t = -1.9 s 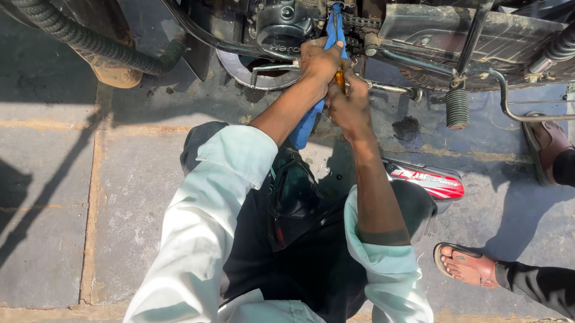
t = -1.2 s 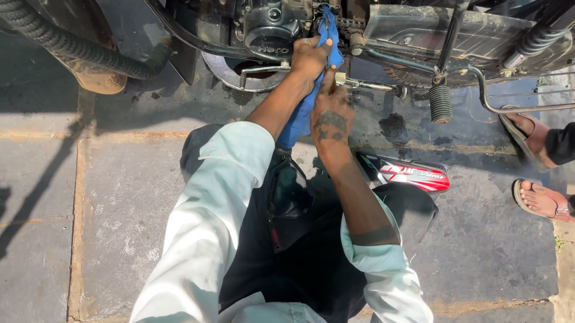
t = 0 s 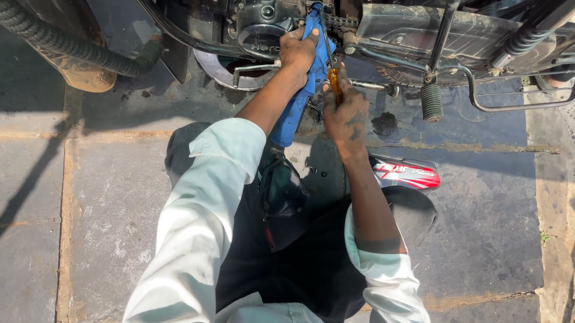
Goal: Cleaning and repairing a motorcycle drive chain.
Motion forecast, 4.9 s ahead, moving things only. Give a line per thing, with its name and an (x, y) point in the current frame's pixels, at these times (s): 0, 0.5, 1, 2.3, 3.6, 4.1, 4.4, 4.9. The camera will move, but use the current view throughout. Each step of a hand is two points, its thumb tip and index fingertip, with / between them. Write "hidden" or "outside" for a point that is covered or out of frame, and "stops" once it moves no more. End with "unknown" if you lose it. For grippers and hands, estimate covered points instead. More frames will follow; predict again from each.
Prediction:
blue cleaning cloth: (312, 83) (312, 84) (305, 96) (308, 84) (311, 92) (309, 98) (314, 103) (318, 88)
orange-handled screwdriver: (332, 68) (328, 53) (328, 65) (331, 50) (333, 62) (331, 66) (340, 64) (347, 67)
left hand: (316, 29)/(318, 29) (324, 32)/(328, 35) (324, 29)/(324, 30) (328, 28)/(335, 34) (328, 45)/(330, 50) (331, 39)/(336, 45) (332, 40)/(330, 41) (334, 37)/(340, 48)
right hand: (329, 87)/(343, 68) (324, 85)/(335, 58) (316, 99)/(329, 61) (328, 88)/(332, 63) (321, 80)/(335, 64) (322, 82)/(334, 70) (343, 65)/(339, 66) (336, 94)/(346, 54)

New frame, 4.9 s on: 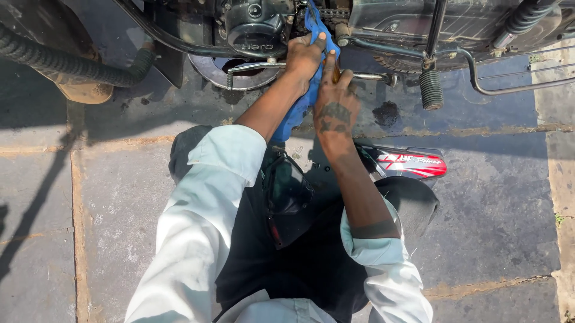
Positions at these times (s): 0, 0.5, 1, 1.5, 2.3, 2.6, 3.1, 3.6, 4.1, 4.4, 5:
blue cleaning cloth: (311, 88) (305, 140) (291, 133) (291, 106) (290, 73) (287, 80) (284, 84) (291, 82) (291, 76) (296, 70) (293, 58)
orange-handled screwdriver: (334, 68) (354, 123) (332, 196) (311, 203) stops
left hand: (324, 36)/(331, 46) (329, 118)/(319, 128) (303, 108)/(301, 124) (297, 116)/(295, 94) (275, 108)/(278, 70) (271, 102)/(275, 66) (270, 104)/(277, 74) (278, 99)/(284, 67) (278, 97)/(287, 66) (283, 96)/(293, 65) (287, 99)/(295, 72)
right hand: (329, 94)/(336, 53) (365, 134)/(371, 126) (339, 200)/(344, 190) (301, 74)/(298, 70) (316, 12)/(321, 8) (310, 12)/(317, 5) (309, 26)/(301, 3) (299, 12)/(303, 3) (296, 10)/(301, 4) (292, 5)/outside (318, 13)/(323, 12)

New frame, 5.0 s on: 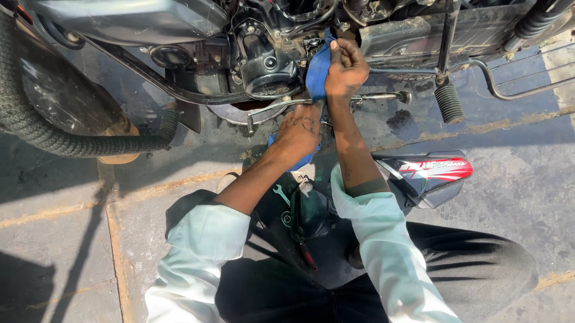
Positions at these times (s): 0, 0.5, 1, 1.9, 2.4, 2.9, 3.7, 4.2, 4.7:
blue cleaning cloth: (316, 88) (310, 95) (309, 94) (309, 97) (306, 99) (308, 96) (305, 95) (322, 132) (375, 170)
left hand: (316, 128)/(320, 101) (312, 118)/(312, 117) (313, 120)/(312, 117) (313, 120)/(314, 114) (310, 121)/(309, 124) (310, 117)/(308, 115) (313, 119)/(313, 119) (312, 125)/(311, 122) (388, 144)/(384, 132)
right hand: (334, 43)/(338, 41) (319, 46)/(325, 35) (316, 47)/(319, 37) (312, 50)/(315, 43) (325, 61)/(320, 52) (319, 49)/(323, 44) (315, 50)/(321, 50) (342, 117)/(354, 115) (394, 159)/(396, 173)

